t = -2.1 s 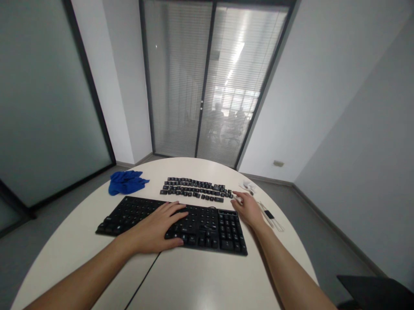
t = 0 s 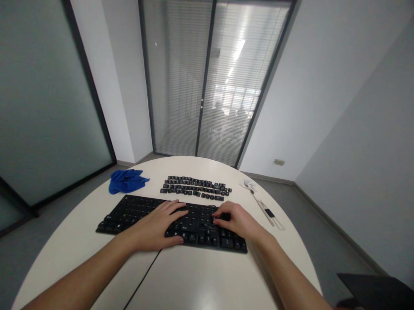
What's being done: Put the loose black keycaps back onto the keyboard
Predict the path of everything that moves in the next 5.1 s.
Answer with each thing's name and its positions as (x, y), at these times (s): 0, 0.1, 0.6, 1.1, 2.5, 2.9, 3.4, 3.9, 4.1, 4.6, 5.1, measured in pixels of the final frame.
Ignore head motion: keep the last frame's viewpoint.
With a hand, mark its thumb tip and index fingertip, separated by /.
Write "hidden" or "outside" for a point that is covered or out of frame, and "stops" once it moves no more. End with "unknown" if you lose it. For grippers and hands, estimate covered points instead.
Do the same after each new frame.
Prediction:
small black keycap: (227, 194) (227, 194) (227, 194) (220, 196) (213, 213) (213, 212) (213, 215) stops
left hand: (179, 240)/(189, 212) (179, 240)/(189, 213) (183, 241)/(192, 214) (192, 238)/(198, 210) (190, 240)/(197, 213) stops
right hand: (215, 221)/(213, 218) (215, 221)/(214, 218) (219, 223)/(217, 223) (221, 196)/(221, 201) (215, 218)/(213, 217) (214, 217)/(213, 215) (215, 220)/(216, 218) stops

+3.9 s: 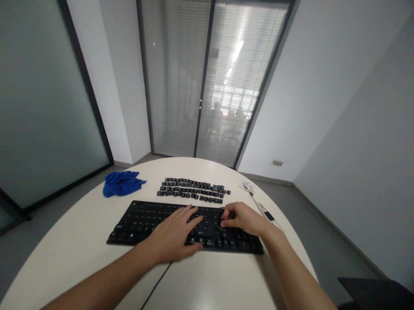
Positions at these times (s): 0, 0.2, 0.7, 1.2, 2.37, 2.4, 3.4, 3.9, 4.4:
small black keycap: (222, 195) (222, 195) (222, 195) (222, 195) (223, 196) (223, 196) (228, 201) (215, 215) (215, 220)
right hand: (222, 225)/(224, 222) (222, 225)/(224, 222) (222, 226)/(224, 223) (222, 226)/(223, 224) (229, 201)/(222, 199) (229, 201)/(223, 199) (230, 204)/(228, 201) (216, 219)/(214, 218) (217, 225)/(213, 221)

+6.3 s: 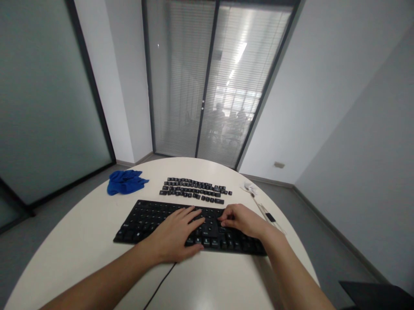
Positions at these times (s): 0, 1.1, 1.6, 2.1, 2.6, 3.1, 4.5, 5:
black keyboard: (193, 226) (210, 227) stops
wide black keycap: (219, 201) (222, 202) (228, 208) (231, 219) (230, 222) (229, 225) (226, 227) (225, 228)
left hand: (199, 248)/(206, 219) (198, 241)/(202, 217) stops
right hand: (223, 224)/(221, 224) (223, 207)/(220, 210) (231, 213)/(225, 205) (231, 222)/(225, 221) (230, 224)/(227, 225) (231, 230)/(231, 229) (228, 227)/(225, 228) (232, 227)/(225, 229)

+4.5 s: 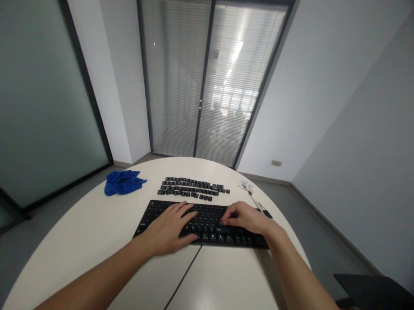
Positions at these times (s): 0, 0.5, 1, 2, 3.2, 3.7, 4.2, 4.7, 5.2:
small black keycap: (210, 198) (210, 198) (210, 198) (211, 201) (209, 208) (214, 210) (213, 214) stops
right hand: (224, 223)/(222, 224) (228, 223)/(222, 225) (216, 204)/(213, 199) (214, 202)/(210, 205) (215, 214)/(208, 210) (215, 212)/(213, 213) (218, 215)/(212, 215) (215, 217)/(214, 216) (219, 217)/(214, 215)

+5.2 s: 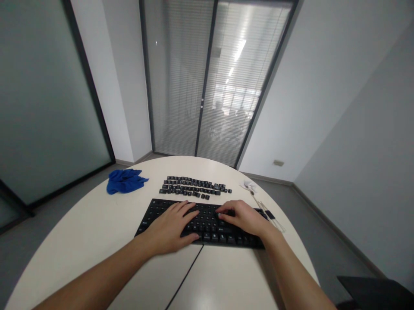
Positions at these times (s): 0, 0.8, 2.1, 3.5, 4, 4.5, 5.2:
small black keycap: (217, 214) (217, 216) (216, 222) hidden hidden hidden hidden
small black keycap: (207, 197) (207, 197) (207, 197) (214, 199) (222, 215) (223, 222) (224, 223)
right hand: (221, 216)/(216, 215) (220, 217)/(215, 215) (217, 224)/(216, 224) (231, 252)/(220, 221) (230, 249)/(221, 220) (227, 227)/(222, 224) (228, 225)/(221, 224)

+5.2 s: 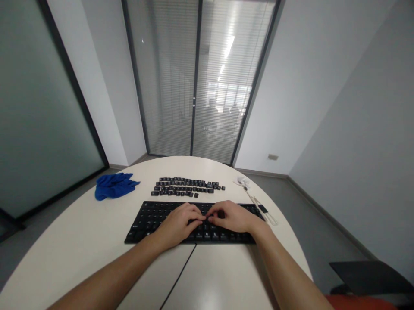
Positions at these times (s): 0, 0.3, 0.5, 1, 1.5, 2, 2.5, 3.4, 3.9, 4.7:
small black keycap: (196, 195) (196, 195) (196, 195) (196, 195) (196, 195) (196, 195) (195, 195) (197, 217) stops
left hand: (201, 221)/(207, 221) (203, 222)/(208, 222) (203, 225)/(207, 222) (206, 230)/(206, 227) (202, 224)/(203, 227) (198, 202)/(199, 201) (196, 196)/(198, 198) (196, 220)/(199, 217) (196, 220)/(198, 218) (196, 221)/(199, 222)
right hand: (211, 220)/(206, 220) (211, 219)/(206, 219) (212, 219)/(207, 219) (211, 217)/(207, 220) (210, 217)/(207, 219) (212, 210)/(208, 203) stops

